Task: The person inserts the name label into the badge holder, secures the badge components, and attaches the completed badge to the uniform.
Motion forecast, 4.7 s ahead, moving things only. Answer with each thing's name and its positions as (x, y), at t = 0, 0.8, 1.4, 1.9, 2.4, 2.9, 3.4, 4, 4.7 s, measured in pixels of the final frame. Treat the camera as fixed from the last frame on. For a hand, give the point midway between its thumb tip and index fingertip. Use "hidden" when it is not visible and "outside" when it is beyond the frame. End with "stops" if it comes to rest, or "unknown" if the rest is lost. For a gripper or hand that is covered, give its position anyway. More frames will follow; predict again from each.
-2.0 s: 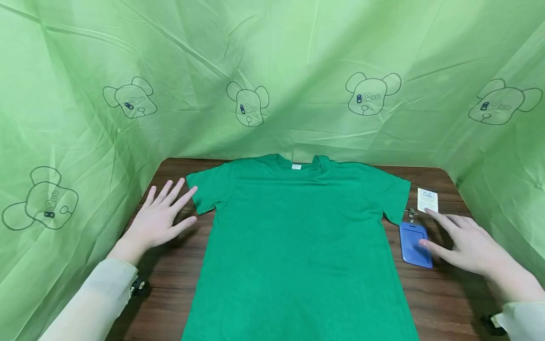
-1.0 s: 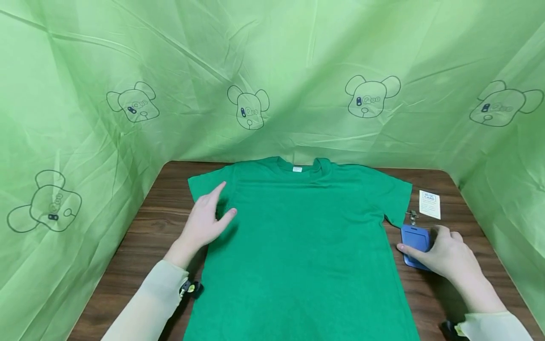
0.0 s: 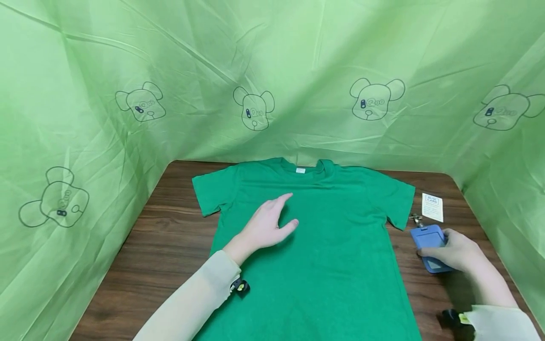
blue badge holder: (432, 248) (404, 226) (357, 205) (330, 197) (318, 197) (314, 199) (314, 207) stops
metal badge clip with clear strap: (417, 220) hidden hidden hidden hidden hidden (319, 183) (321, 177) (329, 178)
left hand: (293, 207) (316, 205) (318, 193) (310, 185) (309, 194) (306, 196) (307, 202) (309, 204) (311, 207)
right hand: (435, 244) (414, 217) (363, 197) (336, 192) (323, 191) (318, 193) (319, 189) (321, 185) (325, 185)

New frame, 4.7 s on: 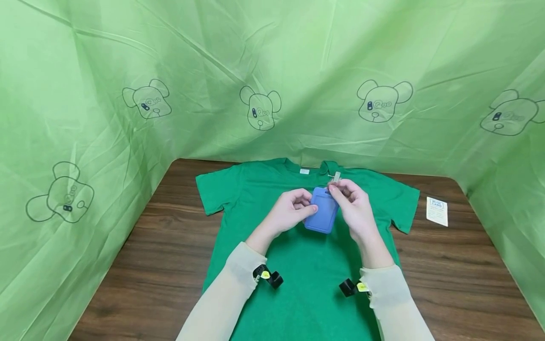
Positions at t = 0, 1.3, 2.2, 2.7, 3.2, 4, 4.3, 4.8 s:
blue badge holder: (322, 210) (323, 218) (321, 215) (315, 211) (309, 209) (311, 210) (308, 209) (314, 208)
metal badge clip with clear strap: (335, 179) (319, 200) (316, 201) (314, 196) (316, 193) (320, 192) stops
left hand: (316, 208) (315, 199) (313, 200) (310, 197) (310, 195) (311, 195) (310, 193) (314, 196)
right hand: (330, 186) (319, 200) stops

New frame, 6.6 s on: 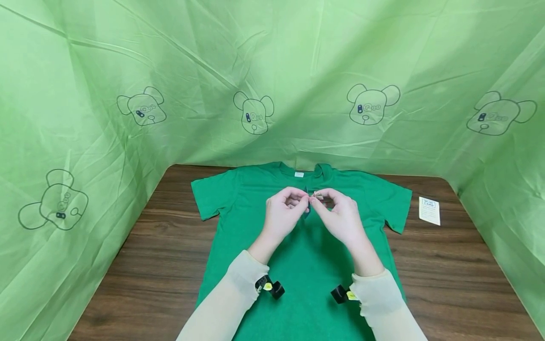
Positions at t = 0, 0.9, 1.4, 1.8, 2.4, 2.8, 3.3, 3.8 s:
blue badge holder: (307, 208) (306, 209) (305, 204) (306, 202) (306, 196) stops
left hand: (308, 198) (306, 197) (307, 197) (306, 196) (305, 194) (303, 194) (300, 192) (297, 192)

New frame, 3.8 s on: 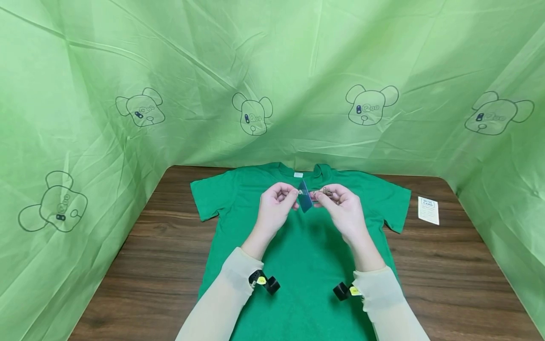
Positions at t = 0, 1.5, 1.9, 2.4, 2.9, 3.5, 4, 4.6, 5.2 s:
metal badge clip with clear strap: (319, 192) (323, 193) (322, 191) (325, 190) (327, 190) (328, 191) (333, 190) (334, 191) (350, 199)
left hand: (296, 192) (298, 194) (304, 197) stops
right hand: (316, 193) (316, 194) (316, 195) (316, 193) (320, 192) (323, 192) (331, 189) (331, 189) (350, 201)

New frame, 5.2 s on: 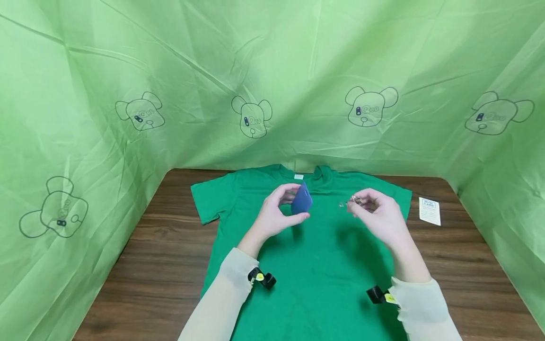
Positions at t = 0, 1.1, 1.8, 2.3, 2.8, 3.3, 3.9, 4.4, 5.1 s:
metal badge clip with clear strap: (351, 201) (417, 224) (410, 229) stops
right hand: (350, 203) (414, 228) (414, 231) (414, 230) (415, 224) (408, 221) (383, 213) (352, 197) (316, 203)

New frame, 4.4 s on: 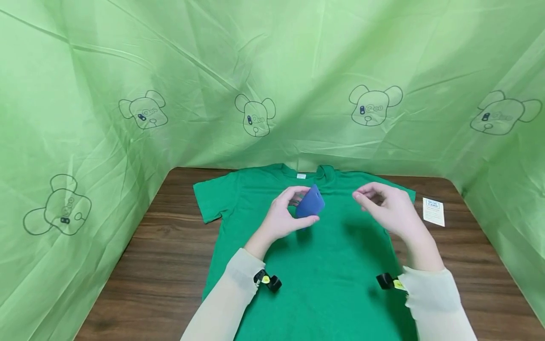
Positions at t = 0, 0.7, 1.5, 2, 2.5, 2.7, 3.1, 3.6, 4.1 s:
blue badge holder: (310, 203) (307, 203) (311, 199) (312, 197) (313, 197) (312, 197) (313, 196) (315, 195) (318, 194)
left hand: (313, 204) (313, 203) (301, 198) (301, 198) (301, 198) (301, 199) (299, 199) (294, 193) (296, 193)
right hand: (356, 196) (319, 203) (329, 198) (329, 196) (329, 196) (328, 196) (328, 195) (329, 194) (334, 191)

